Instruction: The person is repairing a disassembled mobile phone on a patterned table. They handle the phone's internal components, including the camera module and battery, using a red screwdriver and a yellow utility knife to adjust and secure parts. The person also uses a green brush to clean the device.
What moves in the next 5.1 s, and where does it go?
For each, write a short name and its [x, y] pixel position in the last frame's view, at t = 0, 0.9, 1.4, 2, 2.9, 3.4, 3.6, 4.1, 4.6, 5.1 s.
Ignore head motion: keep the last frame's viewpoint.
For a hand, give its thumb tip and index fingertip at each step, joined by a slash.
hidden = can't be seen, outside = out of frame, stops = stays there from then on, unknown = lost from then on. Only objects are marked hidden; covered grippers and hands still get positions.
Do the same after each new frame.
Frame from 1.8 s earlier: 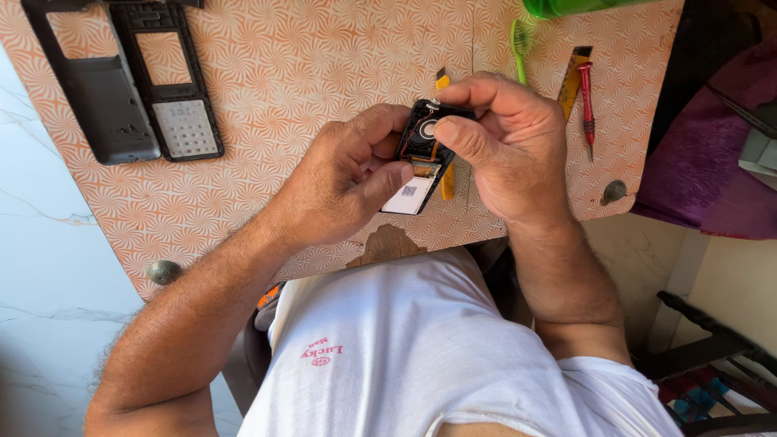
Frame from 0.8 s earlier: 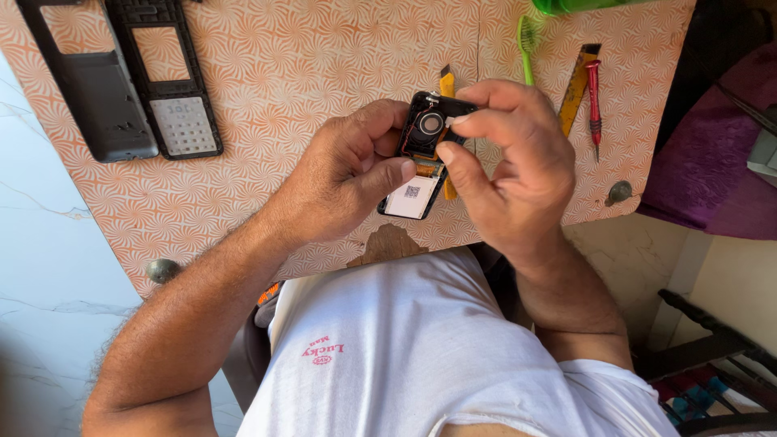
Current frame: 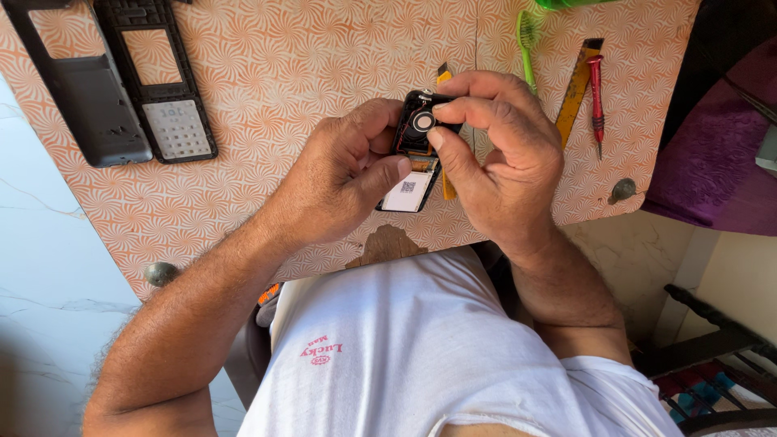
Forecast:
left hand: [408, 158]/[419, 120] [405, 163]/[417, 131] [407, 162]/[419, 125] [407, 163]/[417, 133] [406, 163]/[423, 130] [411, 144]/[411, 146] [413, 139]/[403, 147] [407, 141]/[395, 150] [413, 140]/[395, 148] [411, 146]/[399, 149]
right hand: [428, 130]/[446, 113] [424, 133]/[437, 112] [442, 124]/[473, 86] [434, 115]/[467, 80] [458, 119]/[450, 90] [428, 123]/[439, 94] [425, 127]/[437, 103] [432, 118]/[440, 97] [422, 122]/[434, 104] [434, 134]/[433, 100]

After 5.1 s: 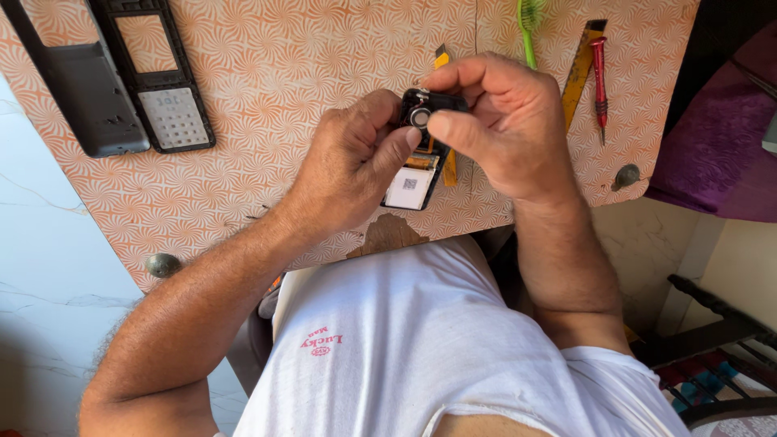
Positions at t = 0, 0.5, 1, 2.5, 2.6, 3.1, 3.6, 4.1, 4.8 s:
opened black phone body with white panel: [421, 151] [419, 155] [418, 130] [421, 134] [421, 133] [416, 133] [395, 99] [407, 107] [406, 99]
left hand: [415, 133]/[404, 136] [419, 126]/[397, 141] [406, 122]/[405, 115] [411, 136]/[423, 102] [409, 135]/[421, 106] [410, 127]/[418, 103] [396, 100]/[392, 65] [385, 98]/[403, 78] [349, 78]/[397, 74]
right hand: [438, 118]/[437, 83] [441, 130]/[436, 93] [446, 114]/[442, 71] [472, 81]/[448, 72] [468, 77]/[446, 73] [431, 96]/[434, 85] [411, 174]/[419, 121] [419, 175]/[410, 145] [417, 155]/[429, 104]

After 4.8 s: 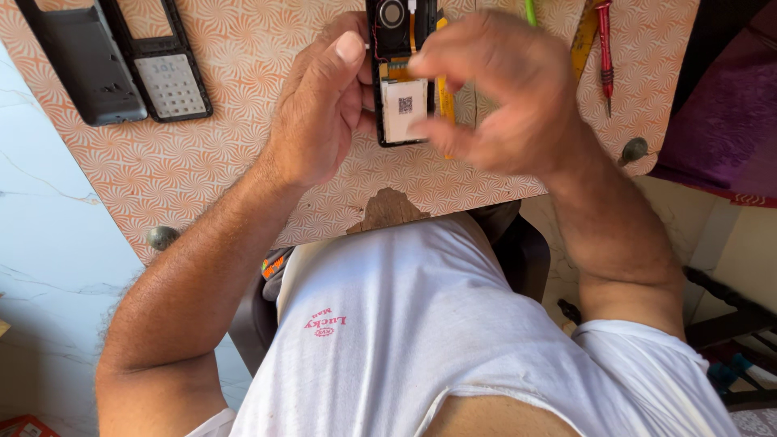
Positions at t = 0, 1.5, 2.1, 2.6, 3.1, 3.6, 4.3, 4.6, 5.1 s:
opened black phone body with white panel: [402, 66] [407, 72] [399, 66] [401, 86] [416, 93] [421, 94] [401, 99] [405, 89] [402, 89]
small square black plastic cover: outside outside outside outside outside outside [406, 59] [451, 98] [452, 85]
left hand: [342, 41]/[393, 42] [374, 76]/[403, 55] [401, 90]/[404, 35] [398, 96]/[401, 61] [420, 105]/[410, 75] [422, 113]/[414, 81] [399, 86]/[411, 70] [396, 83]/[404, 77] [398, 86]/[405, 76]
right hand: [415, 122]/[424, 64] [459, 46]/[433, 28] [405, 109]/[450, 10] [428, 41]/[444, 16] outside outside [427, 88]/[418, 8] [459, 116]/[471, 53] [460, 114]/[476, 55]

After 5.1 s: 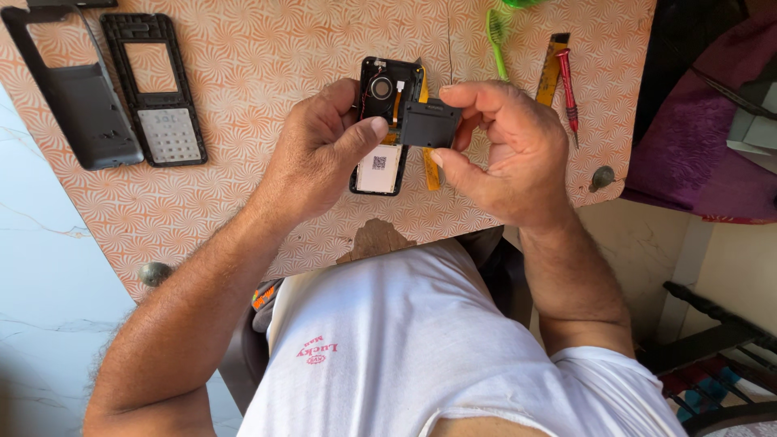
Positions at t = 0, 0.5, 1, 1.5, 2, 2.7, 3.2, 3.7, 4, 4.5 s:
opened black phone body with white panel: [385, 126] [385, 126] [387, 128] [389, 137] [392, 140] [392, 144] [395, 149] [390, 145] [389, 145] [393, 150]
small square black plastic cover: [430, 125] [443, 123] [501, 92] [410, 109] [398, 110] [400, 110] [399, 115] [395, 111] [396, 114] [399, 123]
left hand: [381, 124]/[387, 115] [378, 124]/[381, 118] [383, 125]/[385, 116] [364, 137]/[396, 113] [367, 143]/[396, 115] [387, 130]/[399, 117] [389, 129]/[397, 116] [382, 122]/[391, 124] [384, 120]/[394, 104] [387, 128]/[391, 114]
right hand: [438, 149]/[450, 100] [444, 143]/[457, 96] [539, 119]/[473, 100] [417, 142]/[437, 80] [403, 147]/[421, 84] [404, 145]/[416, 84] [400, 149]/[411, 88] [410, 137]/[417, 67] [411, 139]/[420, 81] [410, 135]/[423, 86]

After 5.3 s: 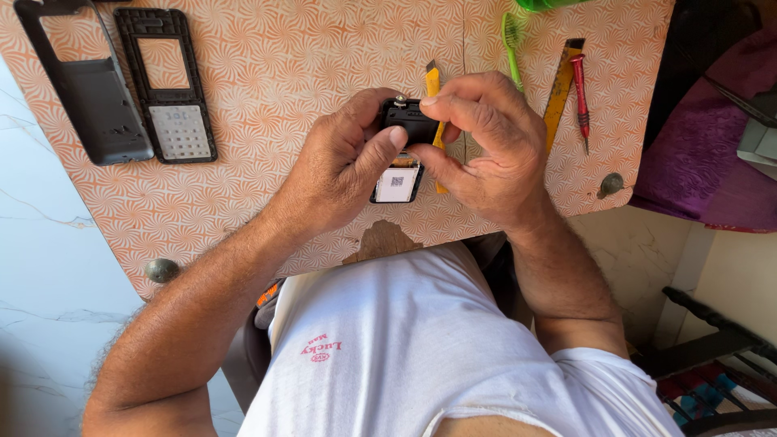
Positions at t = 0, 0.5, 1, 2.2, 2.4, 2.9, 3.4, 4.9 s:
small square black plastic cover: [412, 125] [412, 124] [413, 127] [411, 127] [412, 126] [405, 133] [414, 141] [413, 138]
left hand: [398, 135]/[404, 107] [402, 133]/[408, 110] [399, 132]/[406, 112] [401, 131]/[405, 107] [404, 133]/[409, 106] [394, 126]/[400, 117] [401, 145]/[408, 122] [416, 145]/[416, 114]
right hand: [405, 147]/[428, 104] [409, 144]/[427, 100] [407, 148]/[430, 103] [412, 142]/[426, 102] [416, 141]/[424, 101] [403, 149]/[417, 107] [403, 156]/[443, 117] [433, 132]/[442, 119]

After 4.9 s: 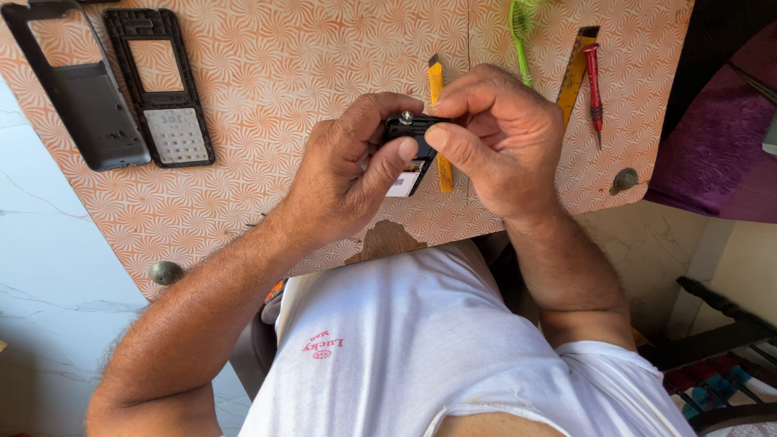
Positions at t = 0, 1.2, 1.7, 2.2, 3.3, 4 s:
opened black phone body with white panel: [409, 159] [404, 165] [400, 158] [396, 157] [394, 161] [344, 129]
small square black plastic cover: [414, 137] [414, 138] [408, 128] [401, 123] [400, 126] [345, 94]
left hand: [416, 144]/[417, 112] [408, 132]/[405, 124] [404, 126]/[405, 114] [401, 138]/[397, 110] [400, 142]/[401, 111] [351, 100]/[340, 49]
right hand: [436, 131]/[444, 117] [432, 128]/[437, 109] [418, 132]/[422, 113] [411, 150]/[411, 102] [412, 131]/[415, 112] [564, 113]/[577, 105]

